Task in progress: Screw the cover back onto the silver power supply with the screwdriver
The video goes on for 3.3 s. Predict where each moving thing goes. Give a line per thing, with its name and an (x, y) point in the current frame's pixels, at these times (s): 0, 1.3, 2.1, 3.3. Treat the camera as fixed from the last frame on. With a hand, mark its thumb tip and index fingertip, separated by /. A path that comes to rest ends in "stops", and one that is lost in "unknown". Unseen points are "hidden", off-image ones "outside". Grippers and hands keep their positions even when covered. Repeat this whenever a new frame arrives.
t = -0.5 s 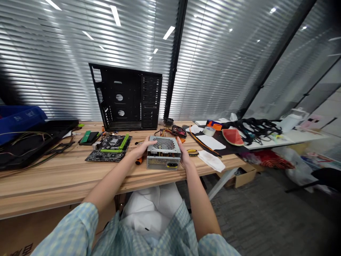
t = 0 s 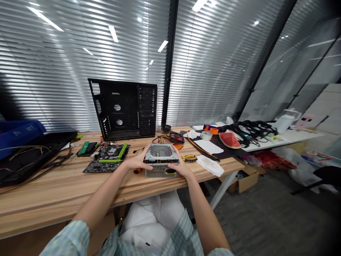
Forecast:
silver power supply cover with honeycomb grille: (161, 152) (156, 152) (156, 154) (150, 152)
silver power supply body: (161, 166) (156, 164) (157, 166) (151, 159)
left hand: (154, 169)/(152, 143) (150, 166)/(144, 146) (150, 169)/(143, 148) (155, 177)/(129, 152)
right hand: (167, 165)/(171, 145) (163, 161)/(164, 147) (164, 161)/(165, 148) (168, 162)/(142, 143)

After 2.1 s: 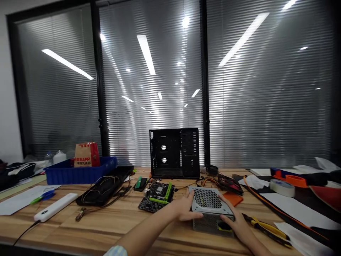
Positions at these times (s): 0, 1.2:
silver power supply cover with honeycomb grille: (209, 201) (201, 196)
silver power supply body: (212, 218) (204, 206)
left hand: (204, 220)/(192, 189) (212, 235)/(179, 191)
right hand: (221, 213)/(219, 195) (229, 217)/(192, 183)

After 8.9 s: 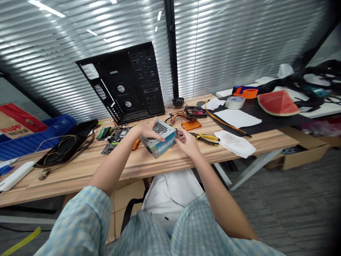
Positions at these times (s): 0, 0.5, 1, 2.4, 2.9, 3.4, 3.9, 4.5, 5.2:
silver power supply cover with honeycomb grille: (160, 132) (160, 132) (159, 132) (164, 135) (167, 136) stops
silver power supply body: (160, 144) (159, 144) (159, 144) (167, 147) stops
left hand: (164, 141)/(155, 117) (163, 140)/(156, 117) (163, 141)/(155, 119) (155, 142)/(151, 128) (157, 142)/(156, 132) stops
right hand: (176, 140)/(176, 130) (173, 143)/(170, 129) (178, 140)/(171, 130) (148, 142)/(161, 125) (156, 155)/(157, 139) (158, 154)/(159, 142) (157, 156)/(158, 143) (162, 158)/(158, 143) (163, 158)/(156, 145)

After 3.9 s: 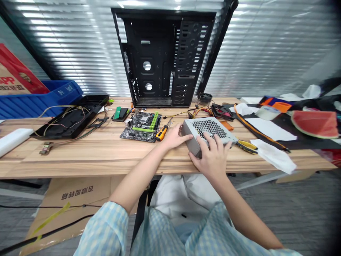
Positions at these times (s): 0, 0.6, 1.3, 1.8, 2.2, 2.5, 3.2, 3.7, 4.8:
left hand: (193, 137)/(187, 125) (193, 137)/(186, 126) (193, 138)/(186, 126) (196, 132)/(189, 118) stops
right hand: (192, 151)/(196, 138) (198, 154)/(198, 137) (199, 155)/(196, 139) (200, 152)/(202, 135) (199, 148)/(201, 141) (199, 149)/(203, 142) (199, 149)/(199, 145) (205, 147)/(209, 138) (238, 130)/(228, 123)

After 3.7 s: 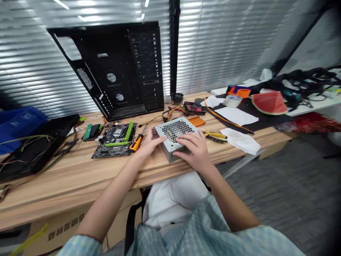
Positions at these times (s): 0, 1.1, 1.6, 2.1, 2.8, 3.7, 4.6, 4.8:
silver power supply cover with honeycomb grille: (177, 132) (179, 133) (177, 127) (178, 103) (105, 151) (81, 173) (106, 174) (109, 171)
left hand: (166, 137)/(160, 126) (163, 134)/(154, 129) (159, 125)/(156, 118) (155, 118)/(141, 95) (96, 181)/(29, 129) (92, 200)/(10, 178) (87, 214)/(56, 144) (93, 205)/(56, 145)
right hand: (174, 152)/(176, 142) (202, 128)/(195, 122) (198, 122)/(191, 115) (203, 96)/(199, 81) (109, 134)/(104, 130) (114, 179)/(55, 154) (120, 157)/(100, 192) (123, 153)/(100, 196)

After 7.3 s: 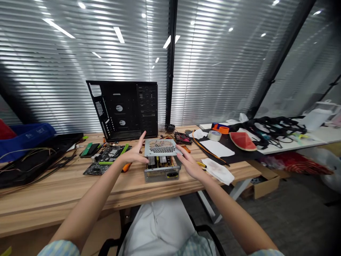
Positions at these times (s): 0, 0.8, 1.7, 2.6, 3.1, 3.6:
silver power supply cover with honeycomb grille: (161, 148) (160, 155) (160, 154) (161, 154) (161, 156) (158, 155)
left hand: (149, 161)/(145, 133) (145, 171)/(145, 139) (145, 171)/(144, 139) (145, 170)/(143, 138) (145, 172)/(142, 139) (144, 169)/(142, 139)
right hand: (177, 154)/(173, 145) (174, 161)/(171, 151) (174, 161)/(172, 152) (172, 144)/(171, 147) stops

